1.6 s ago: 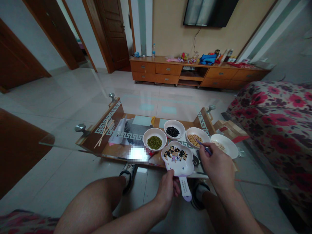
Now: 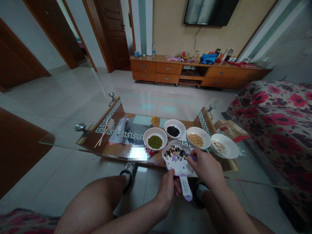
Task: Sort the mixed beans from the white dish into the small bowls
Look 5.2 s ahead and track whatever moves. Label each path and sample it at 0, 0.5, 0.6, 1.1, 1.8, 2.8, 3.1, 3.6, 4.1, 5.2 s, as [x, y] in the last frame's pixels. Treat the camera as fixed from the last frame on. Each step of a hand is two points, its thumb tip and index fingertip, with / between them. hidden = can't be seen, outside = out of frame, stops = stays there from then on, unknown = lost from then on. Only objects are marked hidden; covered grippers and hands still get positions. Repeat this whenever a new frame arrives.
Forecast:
small purple-handled spoon: [191, 157] [186, 152] [182, 151] [180, 152] [177, 157] [177, 157] [177, 157] [179, 158] [179, 157] [177, 156]
right hand: [190, 156]/[192, 159] [184, 150]/[185, 152] [179, 150]/[180, 151] [177, 149]/[176, 149] [178, 158]/[179, 158] [178, 158]/[178, 158] [178, 158]/[178, 158] [180, 159]/[181, 159] [180, 159]/[181, 160] [178, 159]/[178, 158]

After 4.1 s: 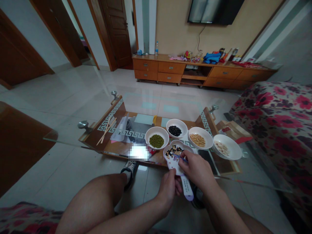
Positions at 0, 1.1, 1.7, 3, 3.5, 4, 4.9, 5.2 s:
small purple-handled spoon: [180, 157] [178, 156] [181, 155] [179, 157] [178, 158] [178, 159] [186, 144] [187, 137]
right hand: [181, 159]/[182, 159] [180, 158]/[180, 158] [180, 156]/[180, 156] [181, 160]/[181, 160] [180, 161]/[179, 160] [181, 161]/[180, 161] [183, 144]/[183, 143] [186, 136]/[186, 135]

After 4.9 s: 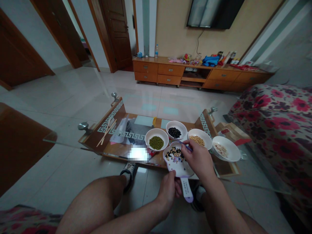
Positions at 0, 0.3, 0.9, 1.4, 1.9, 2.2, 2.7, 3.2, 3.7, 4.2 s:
small purple-handled spoon: [186, 146] [187, 138] [184, 154] [181, 160] stops
right hand: [183, 145]/[183, 145] [185, 137]/[186, 137] [183, 155]/[184, 155] [182, 163]/[181, 162] [181, 163]/[181, 162] [181, 163]/[181, 162] stops

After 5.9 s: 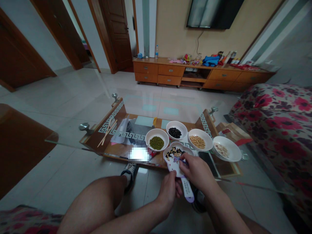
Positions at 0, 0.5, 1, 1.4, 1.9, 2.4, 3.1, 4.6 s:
small purple-handled spoon: [180, 160] [179, 160] [179, 160] [179, 160] [179, 160] [179, 160] [187, 142] [175, 160]
right hand: [181, 161]/[181, 161] [181, 161]/[180, 161] [180, 161]/[179, 161] [180, 161]/[180, 161] [180, 161]/[179, 160] [180, 161]/[179, 161] [186, 142]/[186, 142] [176, 162]/[175, 161]

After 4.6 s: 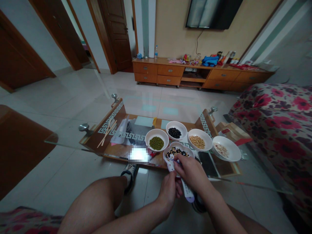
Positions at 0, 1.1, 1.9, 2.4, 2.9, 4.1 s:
small purple-handled spoon: [175, 161] [184, 150] [188, 150] [187, 156] [187, 156] [188, 152]
right hand: [176, 162]/[175, 161] [183, 150]/[183, 149] [186, 148]/[186, 148] [187, 156]/[188, 157] [186, 156]/[186, 157] [186, 152]/[186, 151]

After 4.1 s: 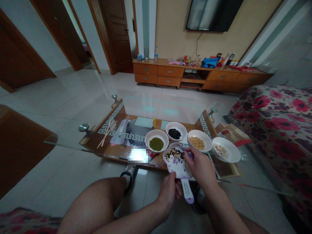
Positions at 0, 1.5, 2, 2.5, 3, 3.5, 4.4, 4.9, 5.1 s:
small purple-handled spoon: [188, 153] [195, 158] [193, 158] [192, 158] [191, 156] [187, 146] [190, 153] [188, 159] [188, 158]
right hand: [186, 153]/[186, 152] [194, 157]/[195, 159] [192, 158]/[194, 160] [192, 158]/[193, 160] [190, 156]/[190, 158] [185, 146]/[185, 146] [187, 151]/[187, 152] [186, 159]/[187, 160] [187, 159]/[188, 160]

